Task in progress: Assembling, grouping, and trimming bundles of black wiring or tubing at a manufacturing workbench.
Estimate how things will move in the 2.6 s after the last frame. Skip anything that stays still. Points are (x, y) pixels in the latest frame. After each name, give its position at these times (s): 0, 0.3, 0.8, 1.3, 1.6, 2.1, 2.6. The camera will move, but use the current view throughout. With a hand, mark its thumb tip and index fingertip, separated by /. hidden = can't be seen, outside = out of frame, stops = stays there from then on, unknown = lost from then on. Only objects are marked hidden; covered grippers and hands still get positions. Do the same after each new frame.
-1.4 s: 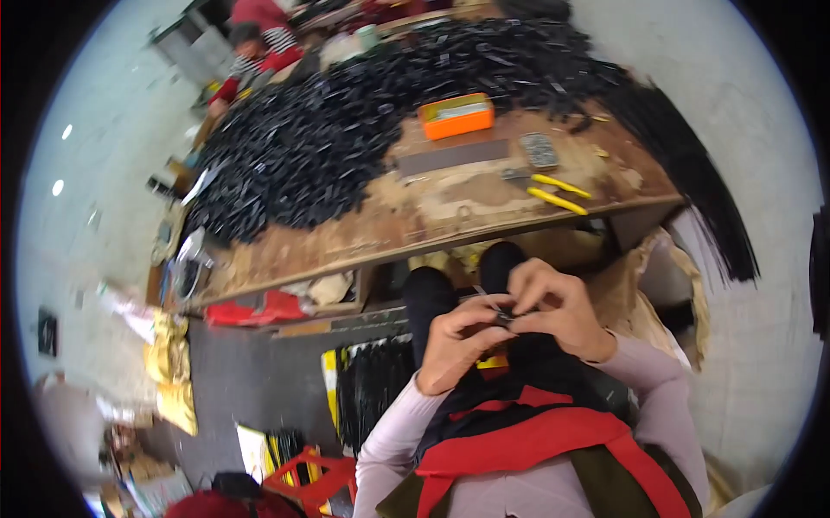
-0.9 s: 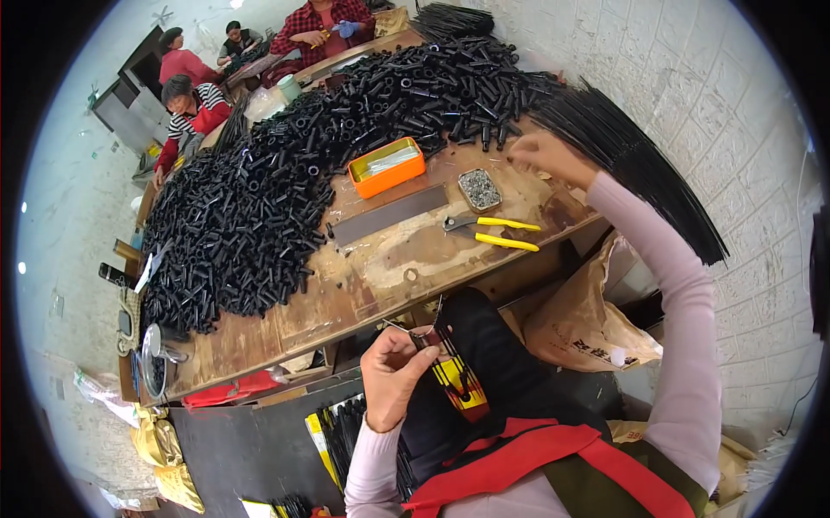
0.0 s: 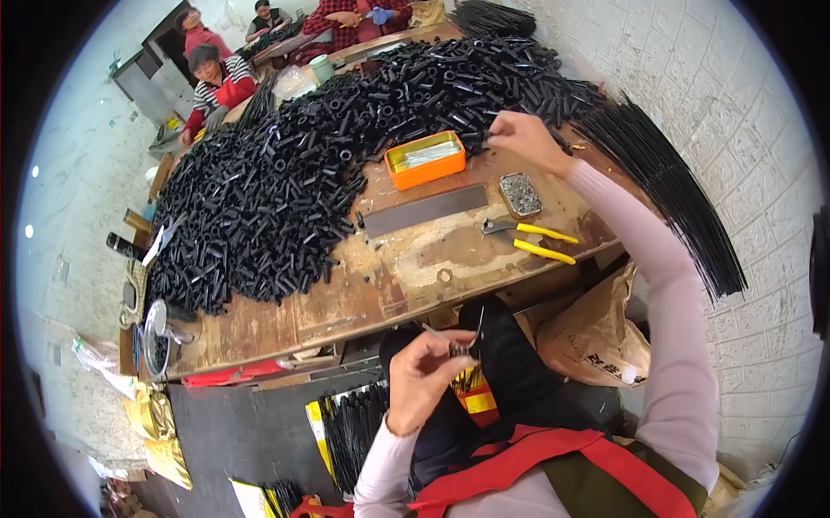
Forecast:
bundle of black ribs threaded on wire: (467, 372) (486, 377) (495, 403) (499, 409) (500, 413) (531, 392) (552, 383)
black plastic tube runner: (490, 139) (494, 295) (511, 348) (515, 363) (512, 367) (556, 340) (578, 337)
left hand: (465, 358)/(452, 356) (502, 356)/(504, 313) (505, 382)/(506, 341) (513, 380)/(514, 351) (513, 382)/(513, 360) (543, 358)/(543, 344) (563, 354)/(561, 343)
right hand: (494, 142)/(496, 137) (509, 298)/(491, 280) (527, 346)/(512, 334) (533, 362)/(524, 349) (533, 369)/(534, 356) (563, 355)/(571, 335) (587, 349)/(592, 325)

